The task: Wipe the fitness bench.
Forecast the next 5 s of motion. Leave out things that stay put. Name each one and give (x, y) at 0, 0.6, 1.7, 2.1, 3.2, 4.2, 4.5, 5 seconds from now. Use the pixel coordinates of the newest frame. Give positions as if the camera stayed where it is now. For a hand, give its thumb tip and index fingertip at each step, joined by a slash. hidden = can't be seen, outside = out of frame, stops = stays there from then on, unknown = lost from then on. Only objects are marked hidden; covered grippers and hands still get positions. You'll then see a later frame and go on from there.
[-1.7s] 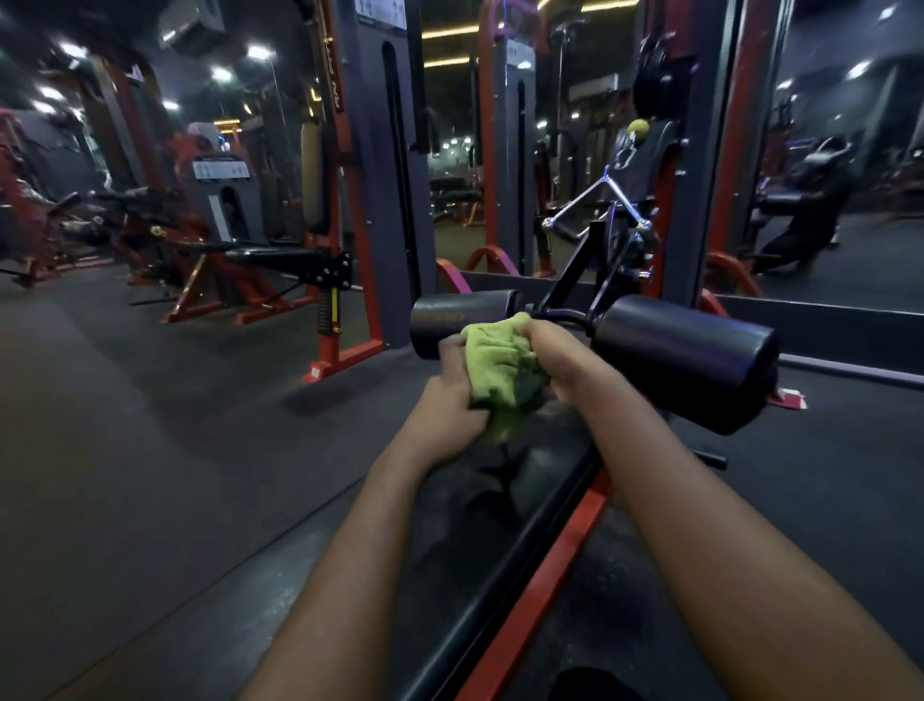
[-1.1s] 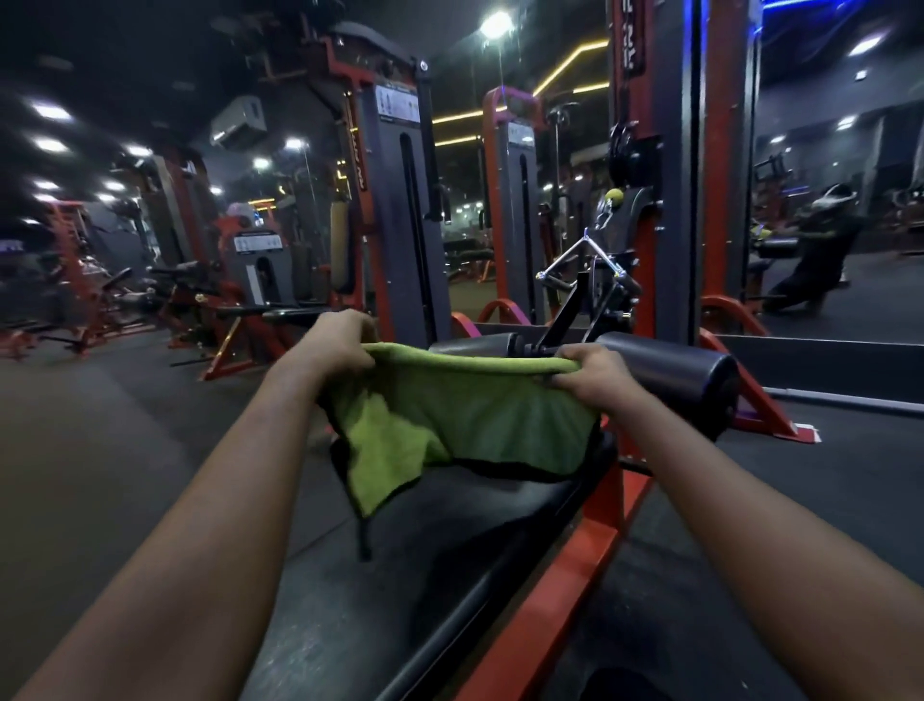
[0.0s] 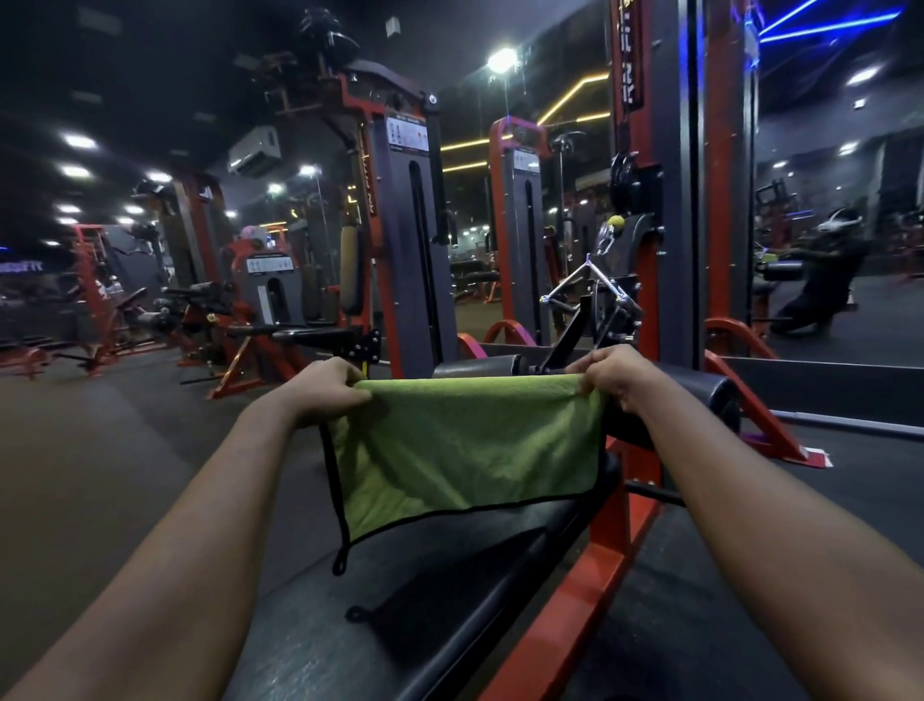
green cleaning cloth with black trim: (465, 445) (450, 442) (399, 427) (413, 419) (437, 541) (496, 469) (526, 450) (562, 457)
left hand: (364, 393)/(365, 394) (316, 379)/(332, 375) (375, 333)/(385, 315) (335, 377)/(348, 366) (367, 511)/(347, 551) (355, 524)/(339, 540) stops
right hand: (582, 398)/(566, 379) (594, 415)/(589, 398) (457, 434)/(463, 421) (467, 373)/(459, 348) (404, 512)/(404, 489) (461, 463)/(472, 450) (495, 444)/(510, 435) (543, 446)/(556, 438)

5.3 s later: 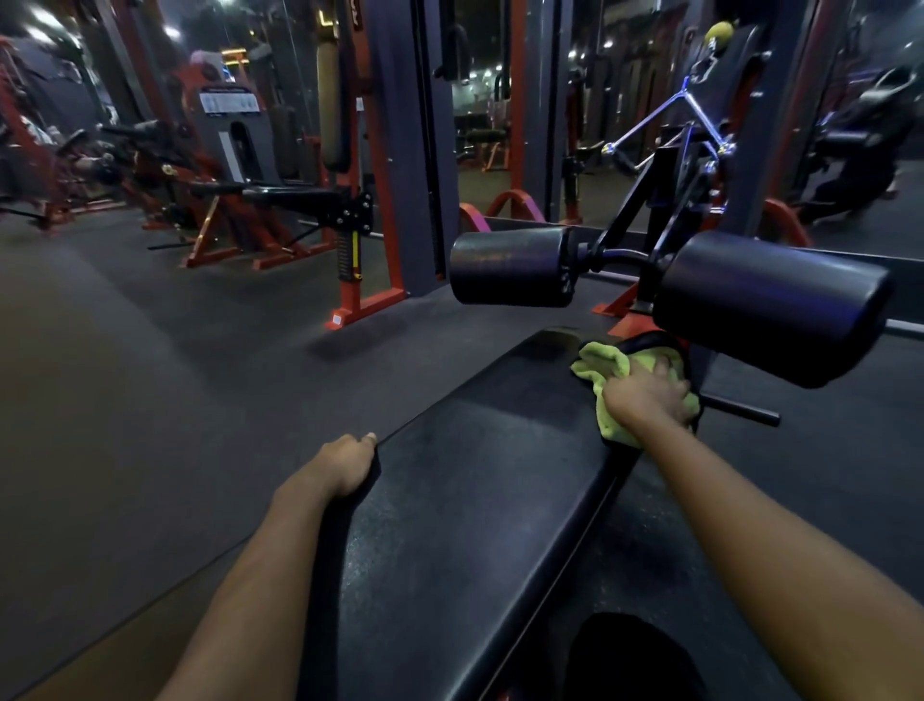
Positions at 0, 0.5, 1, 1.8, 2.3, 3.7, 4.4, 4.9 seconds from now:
green cleaning cloth with black trim: (632, 383) (593, 347) (575, 367) (607, 370) (577, 436) (422, 489) (251, 602) outside
left hand: (366, 433)/(349, 447) (366, 433)/(349, 448) (367, 433)/(349, 445) (368, 433)/(349, 454) (370, 424)/(346, 439) (103, 628)/(119, 611) outside outside
right hand: (613, 384)/(624, 368) (540, 342)/(560, 325) (532, 370)/(531, 350) (573, 357)/(583, 340) (527, 425)/(529, 395) (361, 494)/(380, 447) (145, 642)/(189, 553) outside

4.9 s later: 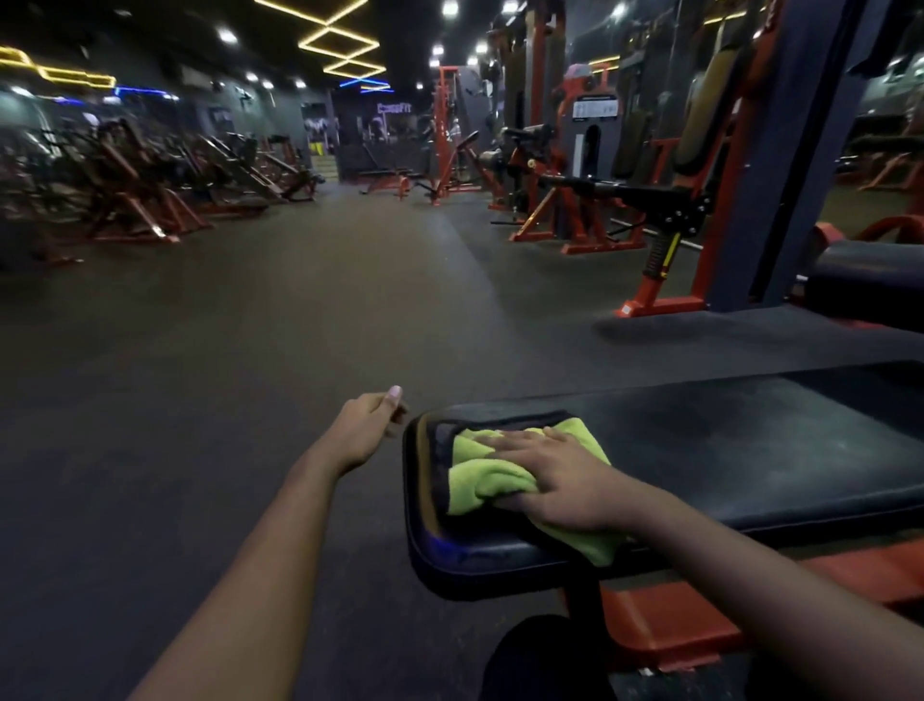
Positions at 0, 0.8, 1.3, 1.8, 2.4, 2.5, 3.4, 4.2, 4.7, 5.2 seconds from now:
green cleaning cloth with black trim: (528, 481) (492, 543) (509, 544) (553, 530) (728, 517) (784, 506) outside outside (898, 377) (783, 376)
left hand: (395, 388)/(405, 417) (399, 398)/(415, 424) (426, 392)/(439, 416) (450, 382)/(431, 398) (533, 376)/(498, 377) (545, 373)/(509, 378) (724, 368)/(677, 386) (718, 369)/(675, 379) (697, 372)/(668, 395) (689, 371)/(664, 388)
right hand: (494, 500)/(467, 454) (481, 597)/(432, 531) (480, 607)/(467, 515) (496, 551)/(522, 491) (675, 493)/(760, 464) (746, 489)/(828, 462) outside outside (850, 361)/(868, 348) (755, 362)/(768, 373)

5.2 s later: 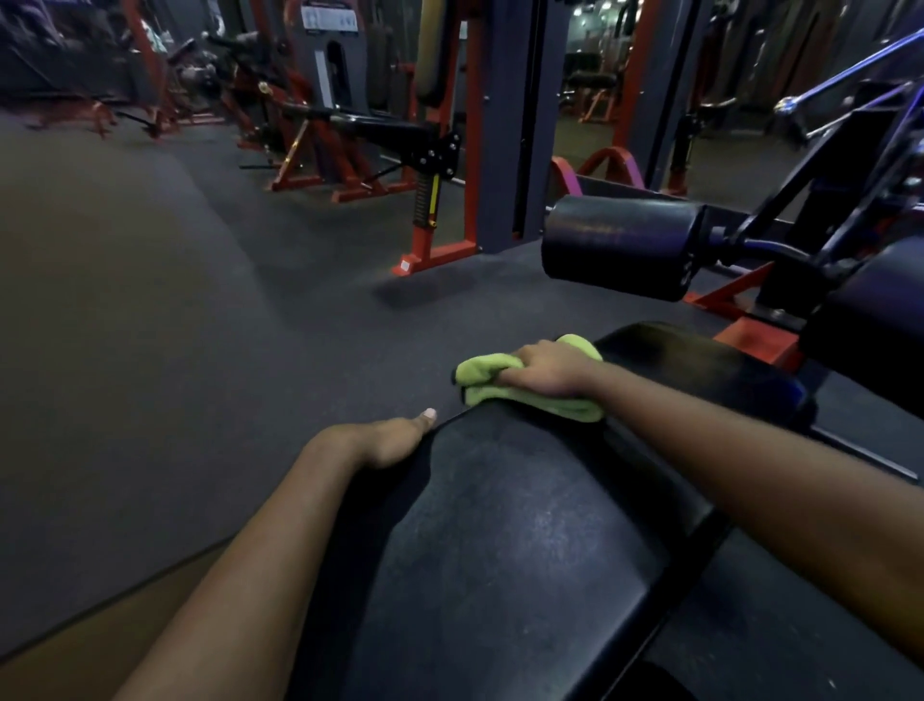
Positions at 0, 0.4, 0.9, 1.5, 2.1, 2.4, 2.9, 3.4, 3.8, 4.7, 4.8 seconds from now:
green cleaning cloth with black trim: (531, 379) (510, 403) (505, 394) (435, 417) (215, 543) (291, 503) (109, 594) outside outside outside outside
left hand: (428, 405)/(410, 421) (371, 425)/(347, 442) (245, 497)/(226, 500) (124, 552)/(87, 565) outside outside outside unknown
right hand: (501, 371)/(518, 374) (469, 402)/(470, 391) (461, 391)/(486, 380) (400, 413)/(430, 400) (138, 575)/(178, 521) (222, 515)/(276, 474) outside/(82, 565) outside unknown

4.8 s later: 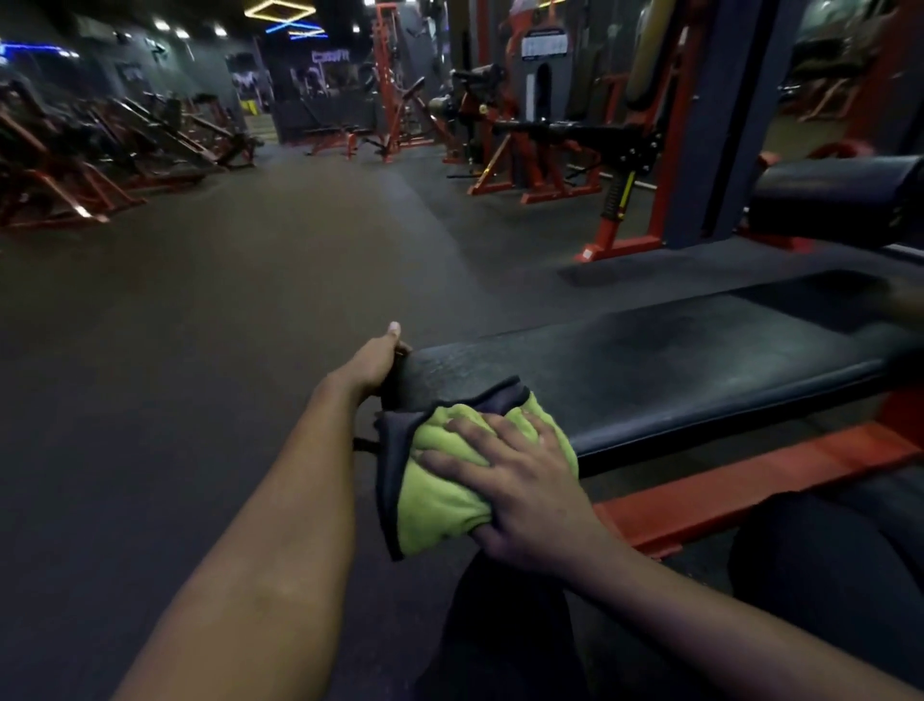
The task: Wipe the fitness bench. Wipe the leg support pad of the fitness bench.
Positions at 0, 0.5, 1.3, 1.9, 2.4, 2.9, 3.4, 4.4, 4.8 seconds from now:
green cleaning cloth with black trim: (465, 465) (497, 358) (762, 361) outside outside outside outside outside outside
left hand: (396, 323)/(416, 355) (393, 309)/(411, 358) (525, 300)/(499, 317) outside/(903, 227) outside outside outside outside outside
right hand: (469, 531)/(427, 454) (467, 361)/(470, 339) (748, 358)/(757, 329) outside outside outside outside outside outside

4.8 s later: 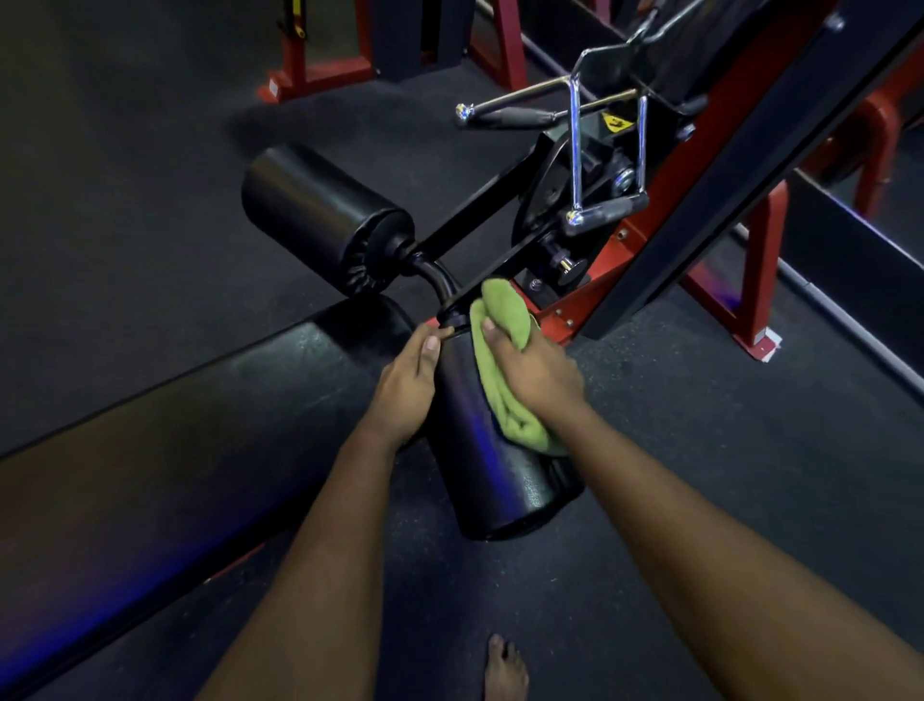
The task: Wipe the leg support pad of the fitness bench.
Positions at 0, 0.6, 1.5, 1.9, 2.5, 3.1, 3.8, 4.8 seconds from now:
green cleaning cloth with black trim: (511, 369) (515, 365) (557, 432) (514, 368) (519, 351) (541, 430) (506, 377) (525, 427)
left hand: (434, 334)/(447, 331) (423, 336)/(448, 342) (456, 343)/(437, 358) (451, 343)/(439, 358) (447, 345)/(439, 362) (444, 344)/(437, 362) (430, 357)/(432, 360) (426, 363)/(432, 373)
right hand: (487, 322)/(511, 318) (479, 319)/(503, 321) (539, 395)/(542, 405) (490, 322)/(511, 321) (491, 304)/(504, 331) (515, 387)/(526, 386) (471, 340)/(521, 316) (502, 399)/(542, 378)

